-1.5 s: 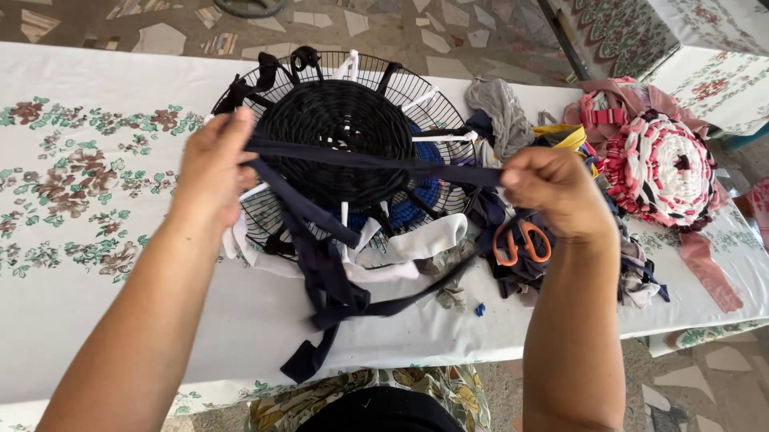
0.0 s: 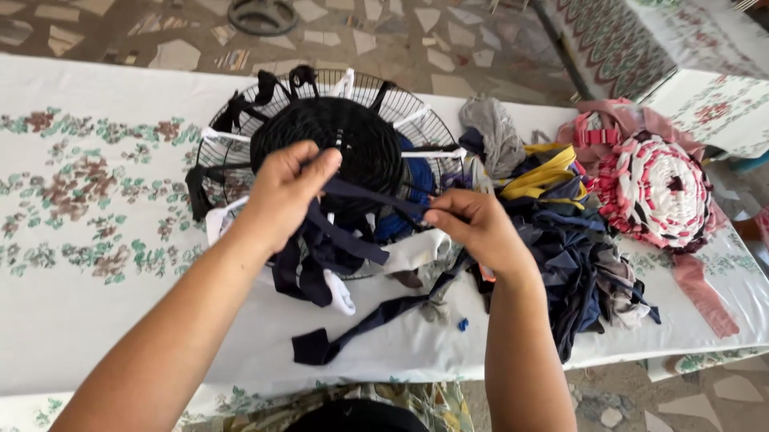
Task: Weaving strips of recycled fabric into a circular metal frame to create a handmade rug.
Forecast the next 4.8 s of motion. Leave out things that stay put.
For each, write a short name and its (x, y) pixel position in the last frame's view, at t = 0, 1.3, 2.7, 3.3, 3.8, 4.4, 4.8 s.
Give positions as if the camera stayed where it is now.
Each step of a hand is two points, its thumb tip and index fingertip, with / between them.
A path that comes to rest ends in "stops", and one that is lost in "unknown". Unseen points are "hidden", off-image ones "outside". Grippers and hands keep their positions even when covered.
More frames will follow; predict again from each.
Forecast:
left hand: (336, 158)/(324, 182) (241, 189)/(245, 205) (361, 193)/(360, 194) (358, 189)/(359, 186) (359, 186)/(357, 179) (359, 190)/(355, 182) (359, 198)/(355, 198)
right hand: (428, 216)/(431, 220) (500, 250)/(505, 265) (381, 190)/(381, 181) (371, 183)/(374, 179) (370, 182)/(369, 180) (369, 186)/(366, 182) (374, 179)/(390, 161)

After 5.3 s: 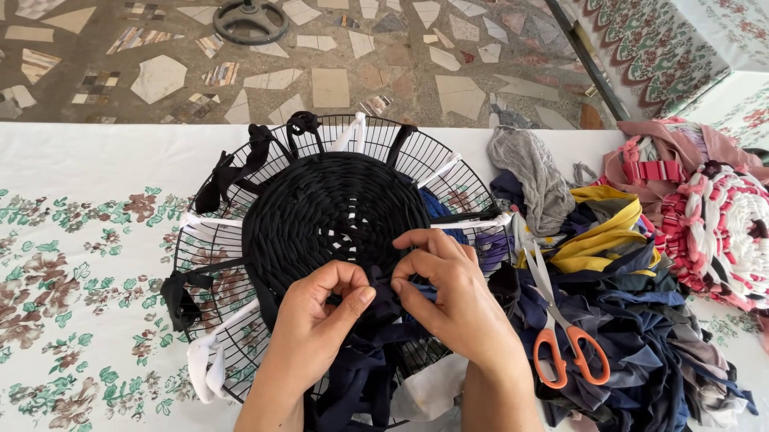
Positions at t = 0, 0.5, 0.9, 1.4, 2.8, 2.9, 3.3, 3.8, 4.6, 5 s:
navy fabric strip: (365, 354) (366, 355) (363, 360) (364, 356) (360, 343) (365, 343) (373, 334) (372, 344) (367, 326) (371, 333)
left hand: (370, 292)/(365, 295) (379, 296)/(370, 301) (368, 284)/(360, 295) (368, 283)/(367, 285) (360, 276)/(359, 295) (369, 279)/(365, 297) (357, 277)/(354, 293) (379, 286)/(370, 301) (357, 285)/(348, 308) (366, 287)/(361, 308)
right hand: (400, 292)/(402, 282) (391, 293)/(391, 285) (400, 276)/(402, 269) (389, 319)/(393, 271) (521, 214)/(519, 235) (475, 235)/(499, 208) (470, 244)/(472, 252) (403, 290)/(410, 286) (427, 270)/(430, 276) (407, 272)/(417, 231)

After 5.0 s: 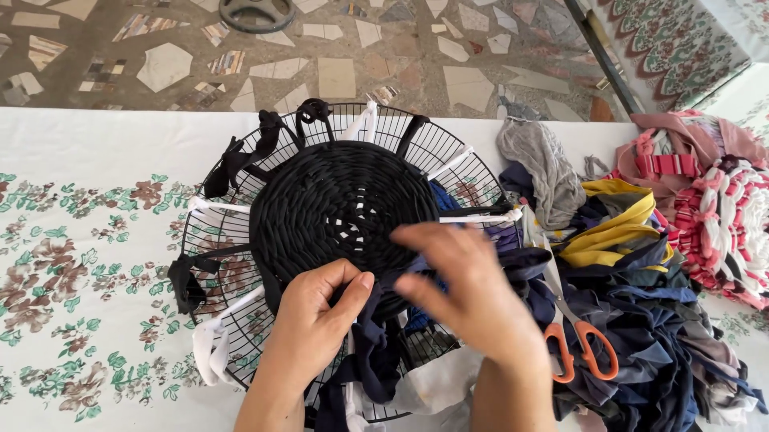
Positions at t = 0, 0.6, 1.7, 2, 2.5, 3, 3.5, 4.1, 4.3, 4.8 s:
navy fabric strip: (375, 324) (378, 324) (399, 293) (399, 298) (406, 268) (436, 259) (405, 282) (400, 293) (445, 263) (399, 290)
left hand: (370, 278)/(365, 300) (369, 278)/(364, 301) (401, 305)/(378, 314) (386, 285)/(382, 303) (368, 271)/(367, 288) (368, 279)/(366, 292) (376, 284)/(370, 293) (379, 289)/(376, 295) (376, 286)/(371, 297) (373, 285)/(370, 294)
right hand: (413, 263)/(423, 222) (401, 267)/(407, 233) (444, 240)/(431, 267) (433, 291)/(434, 297) (489, 239)/(497, 243) (548, 219)/(533, 222) (438, 274)/(444, 283) (414, 285)/(417, 282) (531, 216)/(507, 225) (417, 299)/(421, 296)

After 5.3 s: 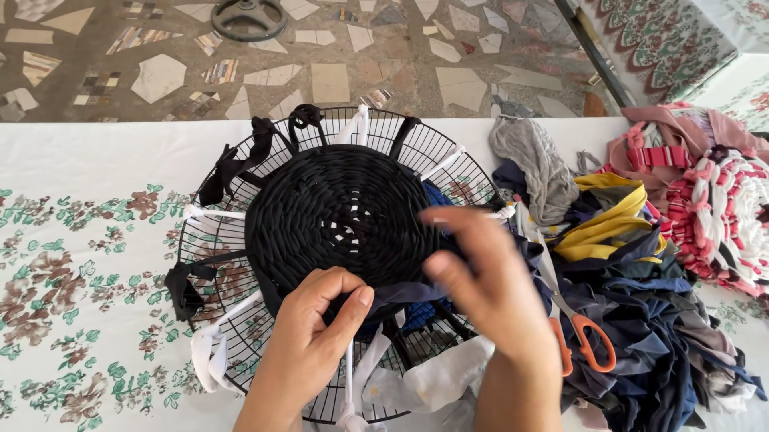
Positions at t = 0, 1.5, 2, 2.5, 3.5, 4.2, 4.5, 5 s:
navy fabric strip: (415, 293) (480, 287) (490, 282) (455, 291) (466, 283) (453, 340) (439, 389) (413, 403)
left hand: (369, 292)/(366, 305) (414, 318)/(416, 305) (420, 346)/(420, 303) (418, 316)/(395, 331) (397, 415)/(417, 391) (414, 421)/(439, 360) outside/(404, 399) outside/(406, 406)
right hand: (448, 238)/(462, 201) (605, 223)/(572, 252) (676, 222)/(633, 245) (440, 265)/(469, 276) (487, 311)/(486, 285) (439, 417)/(425, 379) (468, 361)/(454, 320) (435, 375)/(420, 348)

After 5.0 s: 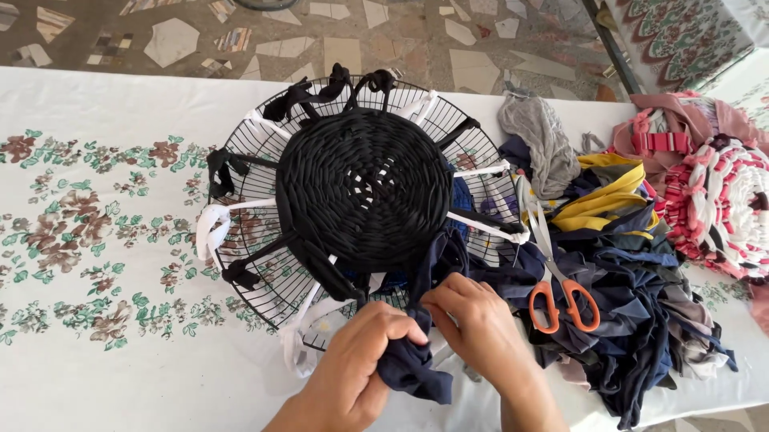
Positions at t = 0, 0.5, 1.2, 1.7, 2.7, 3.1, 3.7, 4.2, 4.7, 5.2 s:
navy fabric strip: (418, 342) (418, 329) (415, 339) (412, 328) (379, 328) (366, 335) (441, 337) (351, 304) (353, 306) (499, 284)
left hand: (382, 361)/(413, 336) (395, 364)/(422, 346) (388, 357)/(412, 333) (383, 348)/(405, 262) (366, 349)/(369, 257) (358, 343)/(372, 300) (434, 353)/(428, 302) (324, 320)/(333, 277) (330, 307)/(341, 286) (317, 307)/(313, 253)
right hand: (437, 324)/(425, 300) (448, 258)/(452, 255) (433, 333)/(423, 314) (415, 332)/(407, 294) (433, 294)/(422, 277) (407, 324)/(388, 279) (430, 333)/(423, 305) (384, 301)/(383, 296) (368, 324)/(367, 279) (540, 264)/(521, 253)

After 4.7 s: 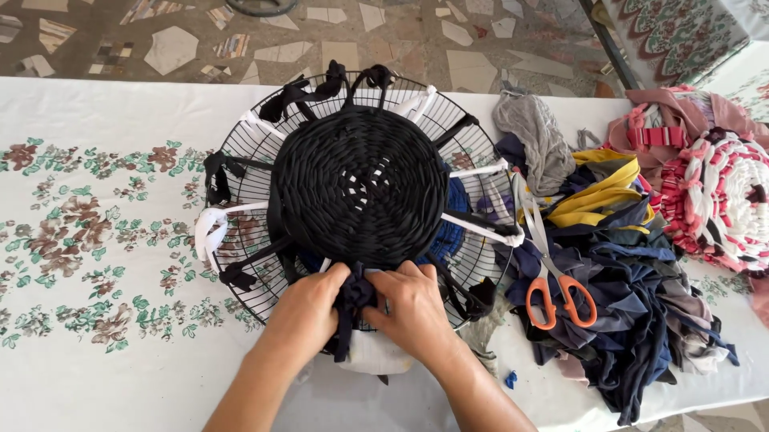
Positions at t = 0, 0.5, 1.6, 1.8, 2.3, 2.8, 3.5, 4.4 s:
navy fabric strip: (353, 302) (499, 279) (518, 254) (519, 255) (519, 254) (520, 260) (527, 252) (505, 272)
left hand: (331, 304)/(341, 283) (317, 304)/(312, 251) (322, 276)/(311, 273) (331, 281)/(318, 268) (328, 277)/(319, 262) (294, 262)/(295, 252) (276, 269)/(292, 247) (375, 303)/(381, 282)
right hand: (368, 320)/(367, 276) (539, 260)/(520, 249) (411, 332)/(410, 325) (424, 320)/(432, 328) (402, 292)/(423, 282) (401, 283)/(398, 272) (461, 276)/(451, 268) (500, 305)/(507, 265)

